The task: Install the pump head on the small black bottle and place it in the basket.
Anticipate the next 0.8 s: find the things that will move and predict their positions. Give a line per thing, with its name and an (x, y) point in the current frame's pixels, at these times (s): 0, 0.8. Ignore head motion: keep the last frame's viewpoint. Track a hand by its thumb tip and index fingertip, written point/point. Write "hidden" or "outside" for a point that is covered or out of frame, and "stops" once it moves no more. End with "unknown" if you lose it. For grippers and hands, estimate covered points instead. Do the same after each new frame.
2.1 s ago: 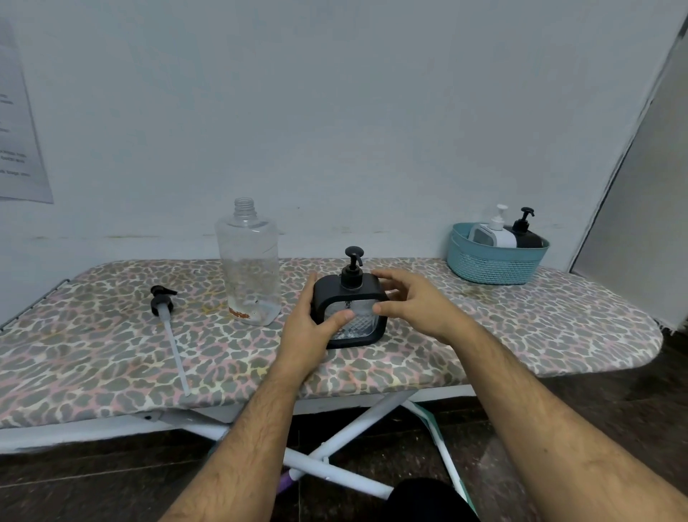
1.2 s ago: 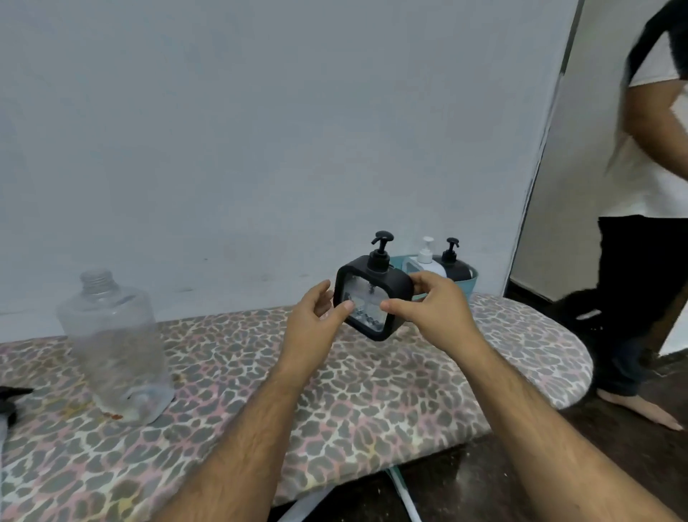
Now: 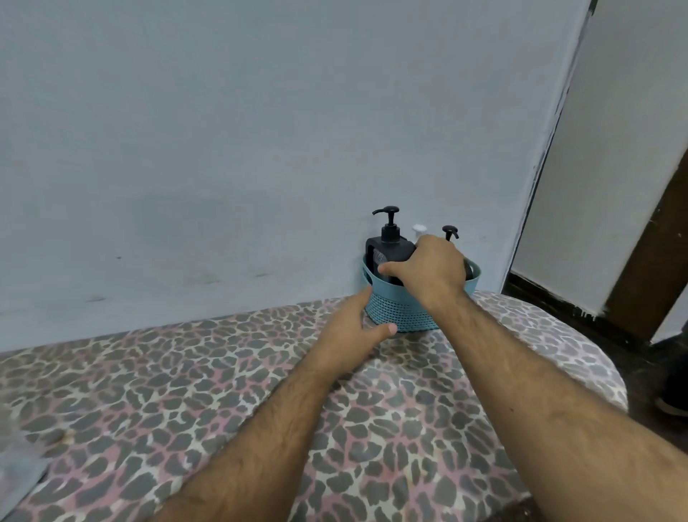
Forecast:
left hand: (396, 324)/(381, 283) (392, 331)/(366, 285)
right hand: (378, 264)/(410, 264) (403, 269)/(406, 277)

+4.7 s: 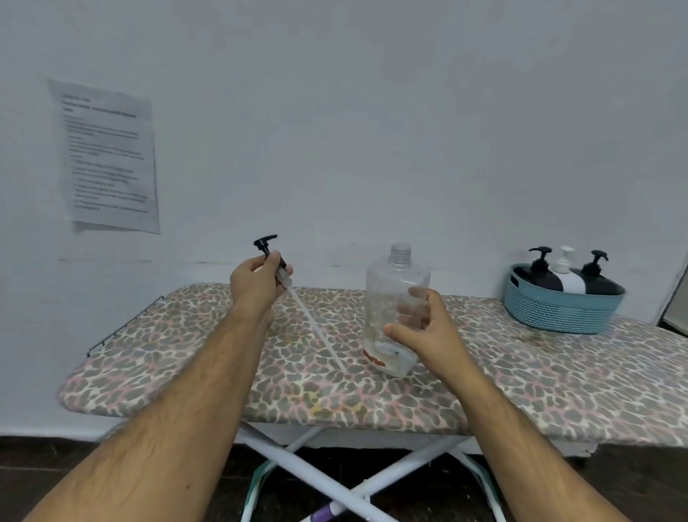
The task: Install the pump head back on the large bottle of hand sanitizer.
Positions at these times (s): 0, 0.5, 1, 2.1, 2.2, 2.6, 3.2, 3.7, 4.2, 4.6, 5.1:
large clear sanitizer bottle: (396, 314) (423, 336) (426, 336) (429, 337) (431, 338) stops
black pump head with long tube: (278, 270) (288, 213) (306, 166) (372, 168) (391, 186) (428, 246) (435, 270) (441, 273) stops
left hand: (275, 256)/(276, 260) (275, 196)/(278, 200) (289, 149)/(295, 154) (364, 149)/(359, 145) (388, 173)/(381, 166) (436, 235)/(429, 219) (444, 267)/(434, 254) (444, 267)/(449, 257) (455, 261)/(455, 255) (431, 259)/(450, 257) (449, 263)/(451, 247)
right hand: (383, 327)/(406, 290) (411, 350)/(434, 303) (414, 351)/(440, 299) (415, 352)/(444, 298) (418, 352)/(446, 299) (418, 349)/(446, 298) (416, 348)/(443, 302) (407, 320)/(444, 285) stops

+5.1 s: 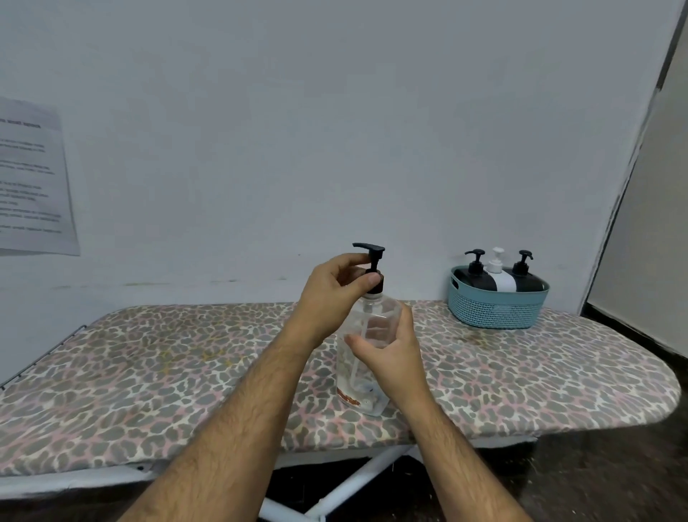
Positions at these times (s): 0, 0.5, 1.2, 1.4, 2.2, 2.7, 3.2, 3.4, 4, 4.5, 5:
large clear sanitizer bottle: (368, 353) (366, 354) (365, 352) (365, 352) (365, 352) (365, 351) (365, 351) (364, 351) (368, 348) (396, 299) (408, 275)
black pump head with long tube: (372, 286) (373, 286) (370, 286) (368, 284) (370, 284) (369, 284) (368, 283) (369, 283) (377, 282) (407, 244) (409, 230)
left hand: (376, 275)/(377, 259) (377, 269)/(382, 274) (361, 276)/(376, 273) (388, 272)/(378, 268) (393, 281)/(379, 273) (390, 279)/(378, 271) (382, 283)/(377, 274) (381, 285)/(377, 275) (355, 324)/(339, 292) (378, 306)/(374, 285) (396, 278)/(398, 263)
right hand: (345, 337)/(376, 301) (343, 336)/(375, 300) (350, 341)/(367, 302) (348, 338)/(368, 298) (350, 338)/(370, 297) (350, 338)/(368, 297) (350, 340)/(367, 300) (350, 342)/(367, 302) (367, 373)/(380, 330) (397, 323)/(413, 284) (414, 291)/(419, 265)

